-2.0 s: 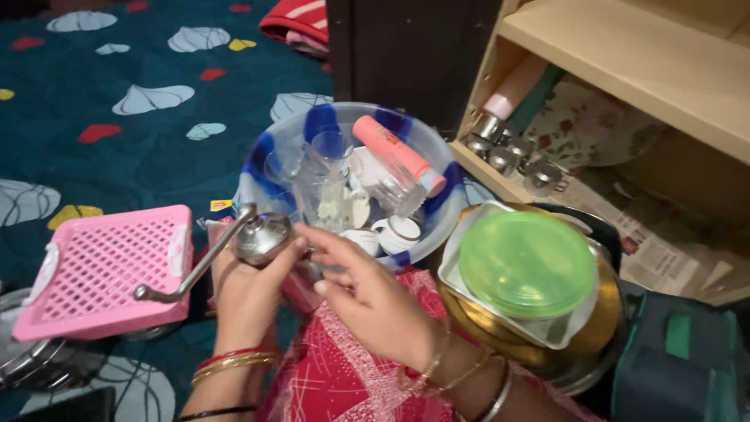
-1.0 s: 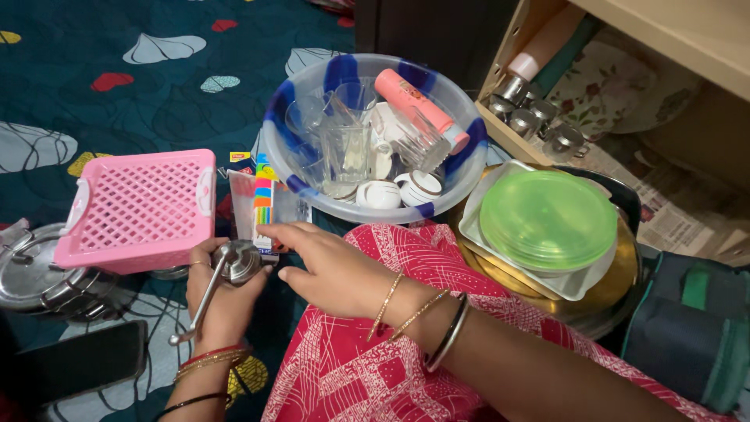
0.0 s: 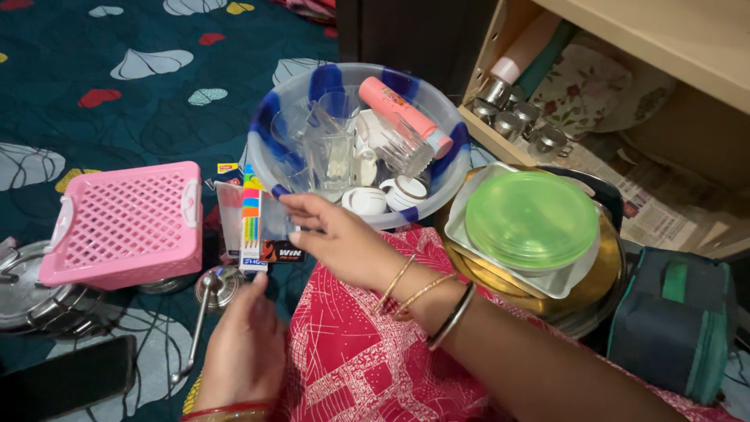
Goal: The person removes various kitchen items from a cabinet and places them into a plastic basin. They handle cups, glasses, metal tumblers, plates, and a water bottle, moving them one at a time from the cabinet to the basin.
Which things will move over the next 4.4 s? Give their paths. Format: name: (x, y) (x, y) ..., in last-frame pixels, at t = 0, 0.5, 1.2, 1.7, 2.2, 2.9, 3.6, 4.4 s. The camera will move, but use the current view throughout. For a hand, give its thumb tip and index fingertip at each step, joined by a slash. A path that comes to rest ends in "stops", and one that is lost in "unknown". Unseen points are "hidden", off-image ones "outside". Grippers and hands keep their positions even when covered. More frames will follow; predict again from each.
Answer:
small steel mug: (546, 142) (546, 142) (546, 142) (546, 142) (552, 135) (549, 109) (449, 86) (445, 85)
left hand: (258, 281)/(250, 301) (311, 181)/(332, 176) (459, 126)/(474, 126) (487, 114)/(504, 121) (479, 118)/(496, 121) (480, 122)/(497, 127) (445, 90)/(429, 86) (464, 97)/(482, 95)
right hand: (294, 239)/(281, 201) (360, 183)/(351, 154) (512, 142)/(505, 123) (551, 134)/(551, 126) (547, 144)/(564, 127) (549, 109)/(561, 97) (446, 93)/(454, 84) (511, 128)/(519, 106)

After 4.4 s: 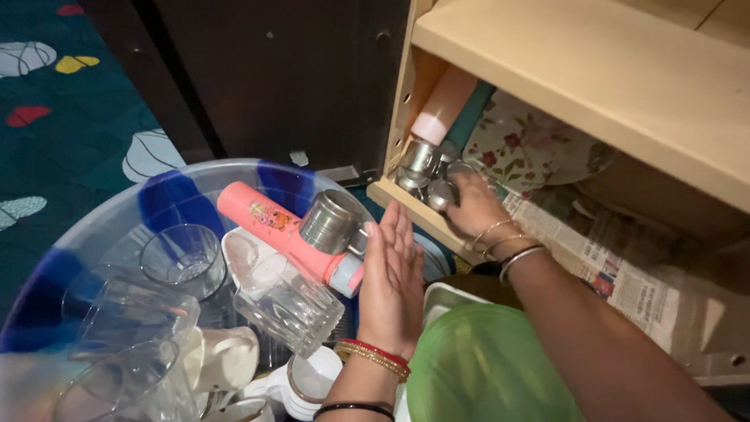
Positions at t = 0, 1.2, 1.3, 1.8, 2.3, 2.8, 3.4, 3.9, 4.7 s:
small steel mug: (441, 195) (417, 152) (365, 139) (282, 190) (278, 197) stops
small steel mug: (463, 176) (463, 176) (463, 176) (463, 176) (452, 171) (454, 180) (461, 186) (383, 249) (378, 287)
left hand: (365, 225)/(397, 200) (358, 236)/(384, 213) (365, 241)/(382, 215) (368, 240)/(400, 221) (375, 241)/(394, 214) (378, 236)/(394, 213) (376, 236)/(396, 212) (288, 192)/(337, 168) (356, 198)/(380, 183)
right hand: (448, 206)/(453, 174) (410, 154)/(433, 123) (366, 141)/(383, 110) (290, 180)/(298, 155) (443, 180)/(457, 160) (460, 208)/(467, 161) (458, 197)/(478, 164) (384, 243)/(392, 222) (389, 253)/(397, 256)

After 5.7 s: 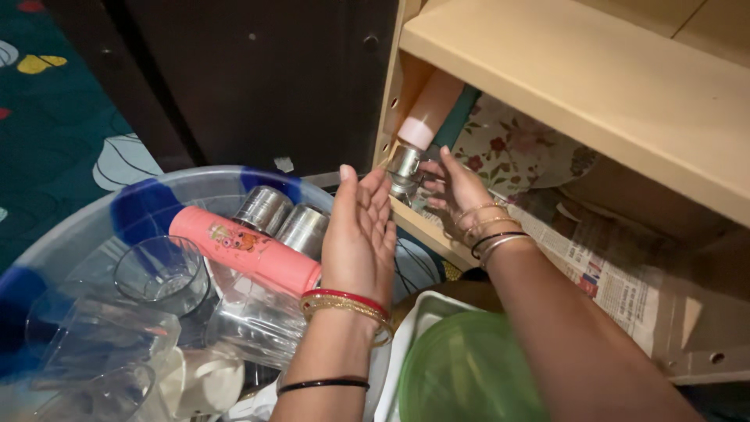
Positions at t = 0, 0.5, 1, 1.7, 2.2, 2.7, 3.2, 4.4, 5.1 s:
small steel mug: (405, 162) (420, 155) (414, 191) (313, 243) (334, 234) stops
small steel mug: (400, 186) (400, 186) (400, 186) (400, 186) (400, 186) (400, 186) (400, 186) (406, 182) (330, 149)
left hand: (339, 174)/(384, 168) (344, 176)/(392, 172) (263, 135)/(299, 129) (278, 158)/(299, 163) (329, 160)/(360, 159) (350, 159)/(384, 164) (348, 160)/(378, 165) (337, 166)/(374, 167) (114, 133)/(193, 113)
right hand: (445, 148)/(422, 165) (447, 151)/(433, 162) (445, 187)/(438, 163) (340, 227)/(322, 204) (364, 224)/(347, 198) (422, 208)/(421, 189) (414, 202)/(415, 172) (417, 199)/(407, 168) (346, 174)/(350, 114)

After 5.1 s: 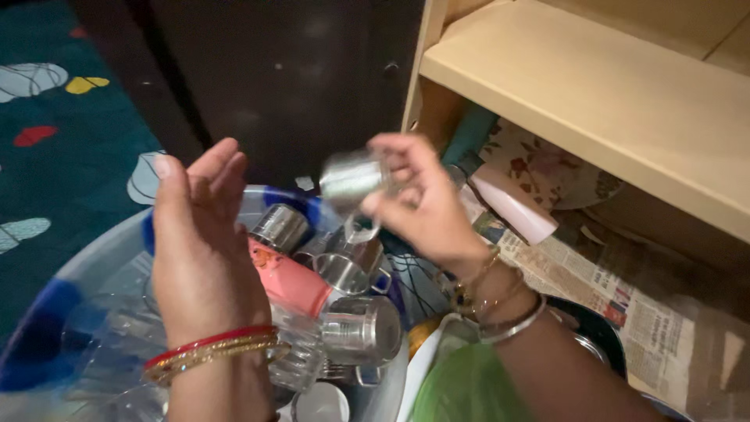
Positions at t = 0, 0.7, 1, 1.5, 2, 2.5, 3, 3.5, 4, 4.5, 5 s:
small steel mug: (355, 179) (298, 270) stops
pale pink bottle with grey cap: (510, 203) (510, 203) (505, 196) (512, 206) (427, 194) (216, 379) (205, 398) stops
left hand: (159, 170)/(229, 148) (263, 162)/(304, 144) (278, 165)/(315, 150) (249, 162)/(297, 146) (60, 195)/(171, 162) (9, 377)/(133, 302) (91, 418)/(179, 331) (365, 314)/(427, 283) (425, 252)/(449, 235) (417, 256)/(416, 245) (422, 275)/(408, 261)
right hand: (370, 205)/(375, 147) (355, 222)/(355, 201) (497, 218)/(526, 208) (513, 232)/(543, 227) (464, 240)/(451, 220) outside/(271, 361) outside/(321, 412) (487, 397)/(466, 370) (502, 269)/(495, 258) (471, 214)/(476, 199) (440, 202)/(453, 163)

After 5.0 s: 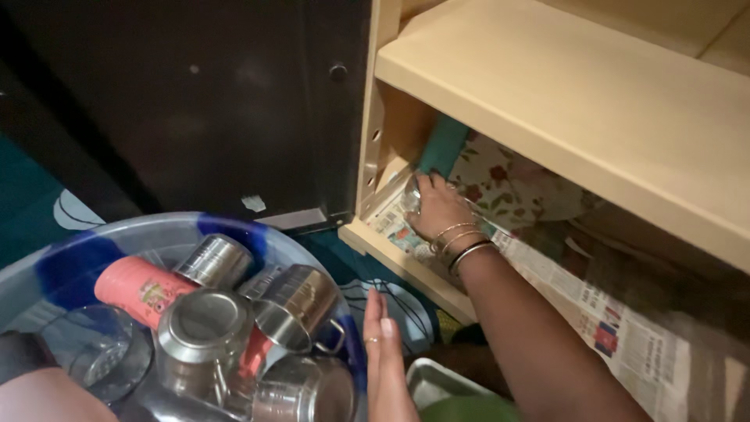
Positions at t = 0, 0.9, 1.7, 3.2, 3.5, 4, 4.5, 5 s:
small steel mug: (415, 197) (287, 192) (242, 243) hidden (249, 230) stops
left hand: (380, 319)/(368, 294) (22, 355)/(147, 221) outside/(66, 238) unknown
right hand: (407, 216)/(419, 171) (283, 201)/(300, 148) (233, 251)/(226, 197) unknown

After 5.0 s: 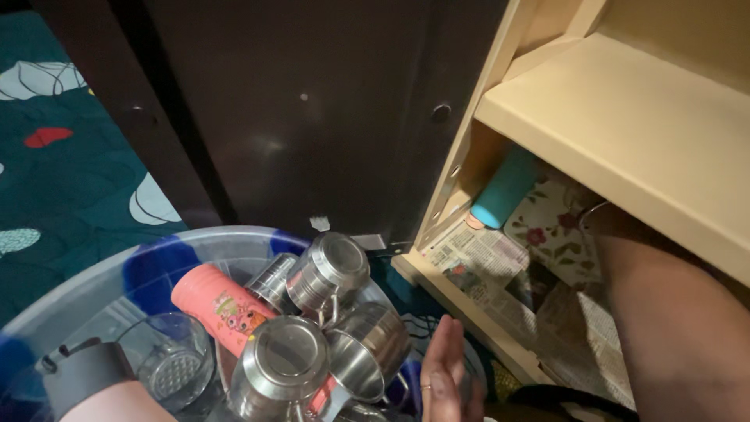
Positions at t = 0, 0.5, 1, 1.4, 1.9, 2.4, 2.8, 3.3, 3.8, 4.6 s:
turquoise water bottle: (505, 189) (510, 196) (477, 231) (523, 316) outside (510, 420) outside outside outside hidden
small orange tealight candle: (473, 220) (473, 220) (473, 220) (473, 220) (473, 244) (472, 268) (471, 288) (525, 329) outside outside
left hand: (432, 357)/(446, 325) (426, 367)/(444, 323) (417, 364)/(434, 323) (475, 363)/(452, 332) (527, 396)/(491, 368) (506, 384)/(451, 341) (501, 384)/(462, 352) (503, 386)/(478, 358) outside/(494, 410) unknown
right hand: (555, 125)/(582, 101) (498, 191)/(513, 188) (472, 218)/(467, 229) (541, 320)/(516, 317) (529, 317)/(516, 318) (450, 291)/(441, 262) (495, 322)/(487, 306) (520, 341)/(528, 330) outside outside

